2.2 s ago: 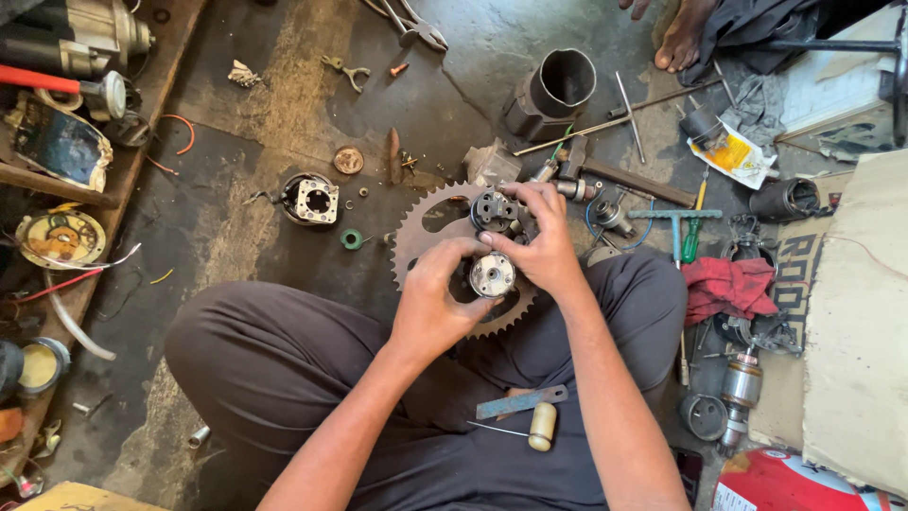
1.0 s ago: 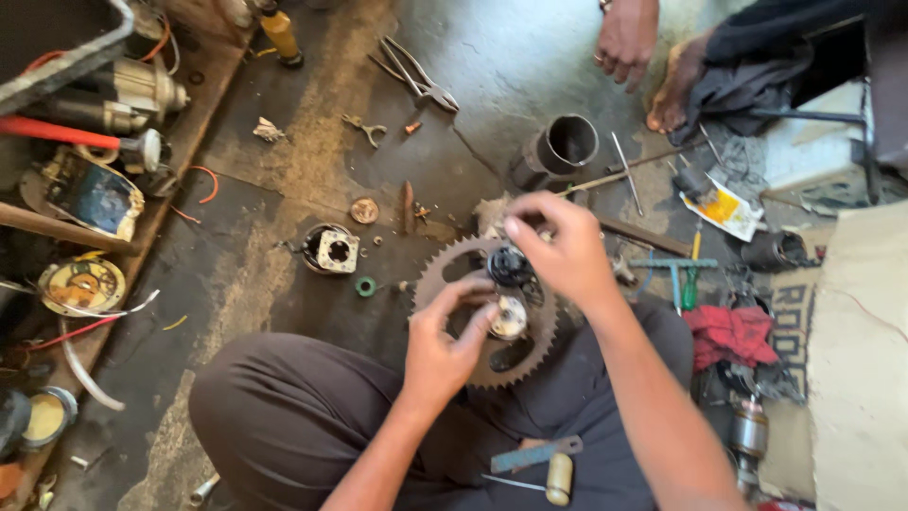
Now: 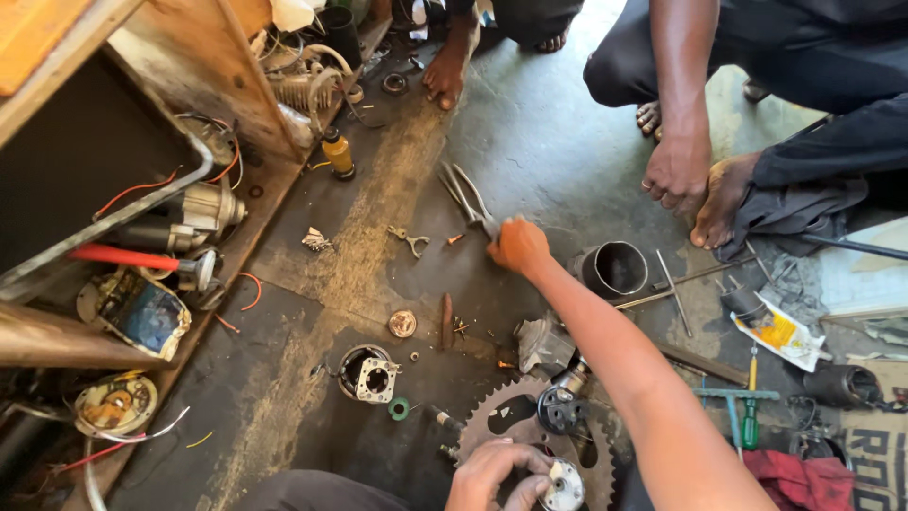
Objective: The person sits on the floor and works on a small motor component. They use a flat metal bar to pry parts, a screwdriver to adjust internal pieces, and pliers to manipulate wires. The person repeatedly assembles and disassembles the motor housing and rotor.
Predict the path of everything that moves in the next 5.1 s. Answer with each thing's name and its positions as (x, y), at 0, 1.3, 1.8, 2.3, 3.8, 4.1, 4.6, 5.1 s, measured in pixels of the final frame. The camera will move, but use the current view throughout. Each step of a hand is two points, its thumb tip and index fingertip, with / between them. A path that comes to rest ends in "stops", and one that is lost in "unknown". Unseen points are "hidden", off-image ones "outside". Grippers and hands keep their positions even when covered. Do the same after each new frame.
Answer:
cylindrical motor part with pale end plate and wires: (562, 487) (550, 453) (563, 465) (561, 467) (564, 468) (558, 462) stops
metal pliers: (480, 216) (662, 496) outside (598, 493) (625, 486) (618, 464) (607, 453) (608, 455)
left hand: (547, 480)/(535, 466) (565, 486)/(536, 430) (569, 490)/(552, 451) (566, 494)/(553, 450) (571, 498)/(566, 443) (571, 495)/(556, 428) (570, 491)/(547, 429) (568, 490)/(548, 430)
right hand: (472, 235)/(496, 224) outside/(662, 499) outside outside outside outside/(654, 484) outside/(642, 472) outside/(640, 473)

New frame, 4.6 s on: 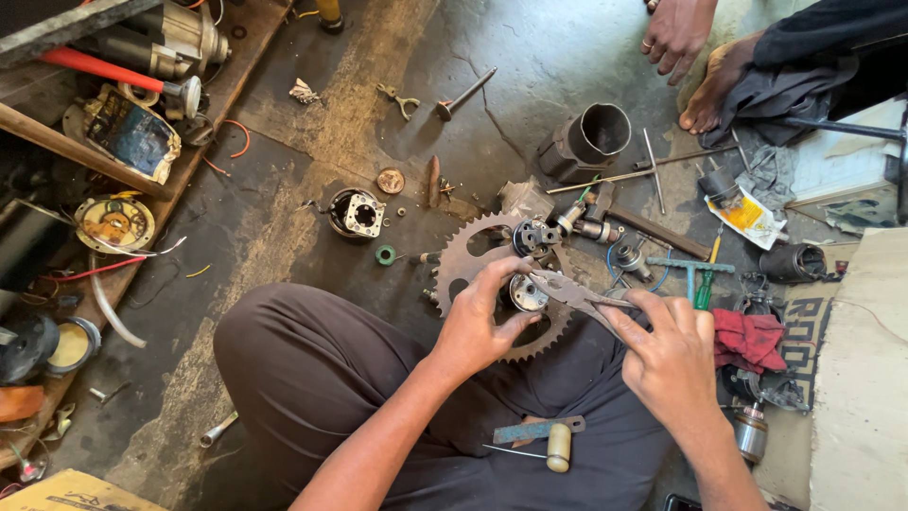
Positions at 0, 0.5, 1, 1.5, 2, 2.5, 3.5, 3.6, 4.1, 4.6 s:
metal pliers: (575, 295) (575, 298) (574, 299) (572, 298) (584, 294) (580, 296) (580, 296) (580, 295) (633, 271) (587, 296)
left hand: (537, 319)/(522, 263) (536, 319)/(523, 264) (537, 316)/(520, 261) (535, 315)/(516, 257) (537, 318)/(527, 268) (539, 319)/(529, 267) (537, 316)/(526, 265) (537, 315)/(527, 264) (538, 305)/(528, 267) (531, 282)/(531, 268)
right hand: (639, 345)/(604, 308) (636, 348)/(602, 310) (631, 347)/(602, 313) (626, 349)/(599, 312) (639, 343)/(608, 308) (641, 346)/(608, 311) (636, 347)/(609, 310) (636, 347)/(607, 309) (669, 340)/(651, 293) (644, 345)/(613, 308)

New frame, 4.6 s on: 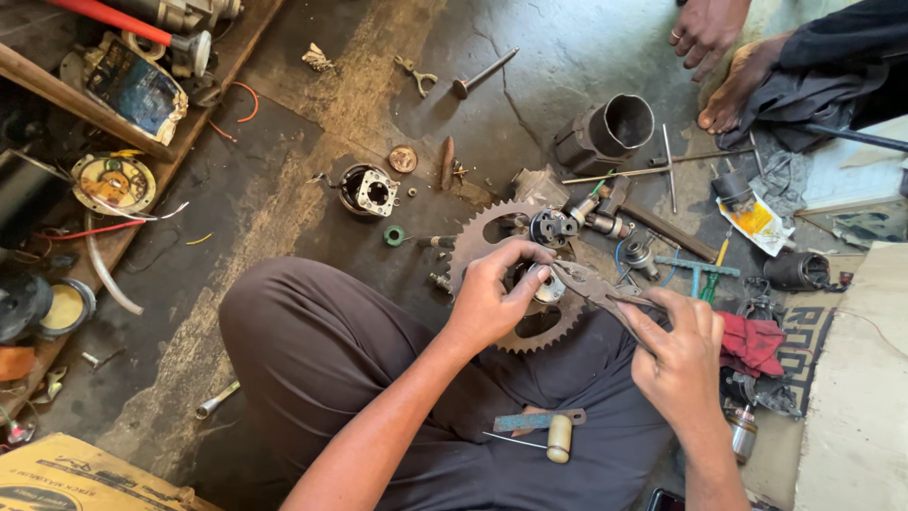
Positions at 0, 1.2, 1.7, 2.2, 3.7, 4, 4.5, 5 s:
metal pliers: (596, 290) (624, 336) (595, 298) (581, 292) (574, 335) (575, 338) (574, 339) (621, 347)
left hand: (544, 272)/(544, 258) (543, 306)/(544, 249) (536, 307)/(539, 249) (531, 309)/(537, 253) (546, 315)/(542, 266) stops
right hand: (649, 343)/(623, 304) (668, 388)/(646, 350) (654, 325)/(618, 302) (650, 311)/(615, 290) (587, 416)/(587, 363) (591, 416)/(590, 368) (586, 417)/(585, 374) (606, 426)/(622, 374)

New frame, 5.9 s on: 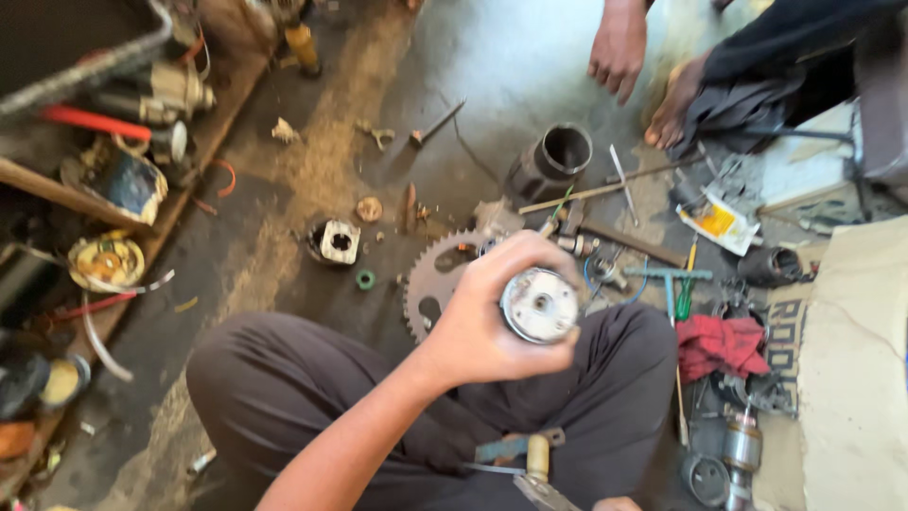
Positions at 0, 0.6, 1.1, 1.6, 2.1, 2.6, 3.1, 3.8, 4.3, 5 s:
cylindrical motor part with pale end plate and wires: (539, 305) (628, 389) (629, 396) (628, 392) (626, 395) (570, 362) hidden hidden hidden (567, 371)
metal pliers: (548, 495) (643, 475) (761, 459) (771, 438) (773, 435) (660, 392) (645, 389) (656, 393) (652, 385) (682, 408)
left hand: (569, 336)/(567, 275) (641, 378)/(671, 328) (646, 391)/(671, 338) (639, 367)/(667, 321) (641, 362)/(664, 317) (572, 340)/(596, 307) (559, 343)/(571, 313) (569, 342)/(575, 327) (563, 337)/(570, 315) (564, 384)/(575, 336)
right hand: outside/(559, 485) (656, 483)/(662, 470) (831, 471)/(837, 447) (867, 471)/(856, 439) (889, 476)/(853, 435) (785, 499)/(733, 415) (759, 489)/(712, 417) (763, 476)/(701, 417) (757, 473)/(695, 402) (814, 460)/(778, 418)

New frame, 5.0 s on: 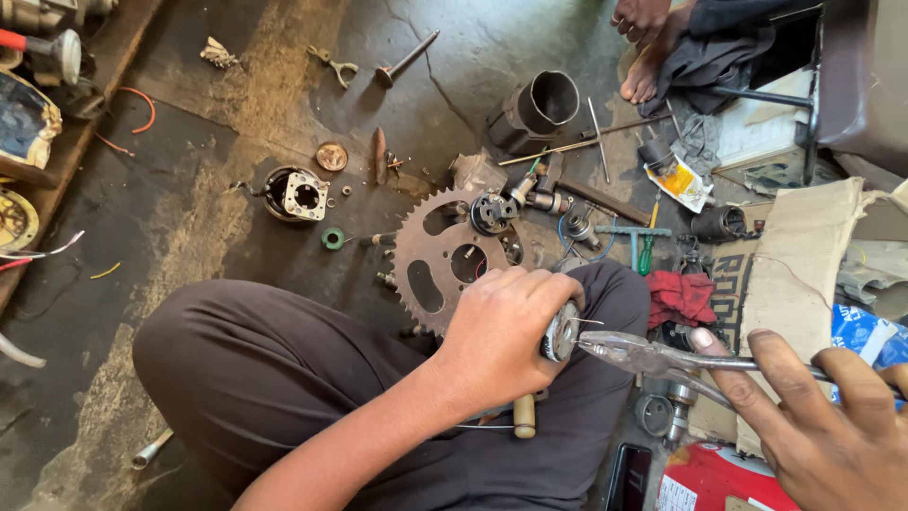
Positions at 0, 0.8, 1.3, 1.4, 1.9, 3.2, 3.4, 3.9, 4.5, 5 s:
cylindrical motor part with pale end plate and wires: (559, 332) (560, 340) (558, 349) (557, 349) (556, 351) (564, 365) (564, 363) (549, 340) (554, 347) (559, 332)
metal pliers: (648, 358) (645, 365) (645, 378) (643, 378) (638, 381) (644, 373) (644, 371) (623, 351) (625, 357) (641, 368)
left hand: (554, 345)/(570, 297) (556, 356)/(568, 311) (552, 374)/(569, 327) (551, 375)/(568, 329) (546, 378)/(562, 333) (548, 353)/(565, 330) (549, 347)/(566, 324) (536, 347)/(557, 311) (539, 354)/(556, 318) (565, 352)/(579, 311)
right hand: (762, 398)/(734, 364) (774, 418)/(731, 361) (767, 428)/(720, 366) (758, 438)/(721, 367) (751, 444)/(717, 372) (765, 431)/(701, 370) (760, 422)/(704, 364) (746, 385)/(714, 347) (721, 361)/(703, 320) (709, 427)/(688, 383)

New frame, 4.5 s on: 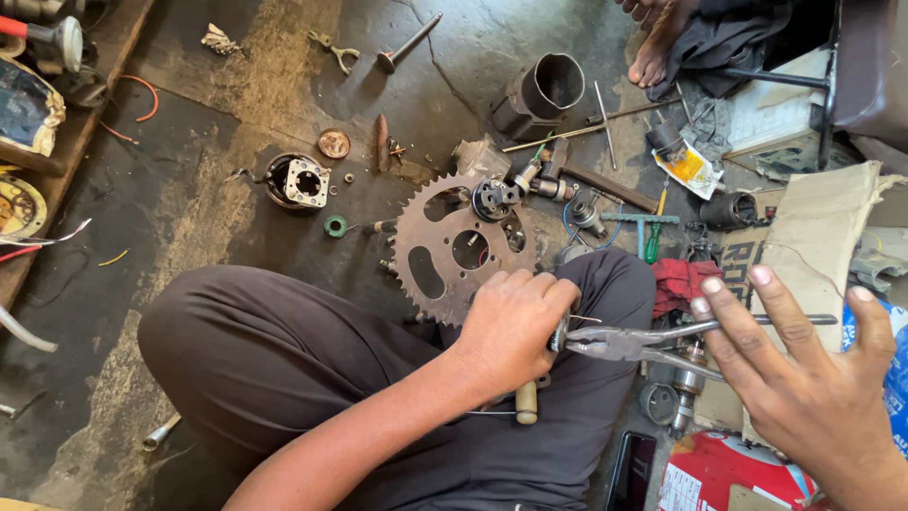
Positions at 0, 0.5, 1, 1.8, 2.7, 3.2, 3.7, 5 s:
cylindrical motor part with pale end plate and wires: (558, 334) (561, 319) (565, 334) (555, 316) (483, 244) (449, 231) (463, 270) (480, 294)
metal pliers: (629, 343) (646, 356) (562, 370) stops
left hand: (542, 341)/(559, 305) (568, 339)/(582, 298) (574, 339)/(595, 299) (545, 321)/(576, 282) (511, 257)/(495, 224) (492, 244)/(448, 223) (493, 298)/(447, 255) (516, 316)/(451, 261)
right hand: (727, 348)/(710, 307) (715, 415)/(694, 371) (626, 396)/(634, 371) (611, 339)/(630, 330) (605, 327)/(612, 322) (577, 323)/(583, 317) (564, 324)/(570, 314) (518, 332)/(520, 318)

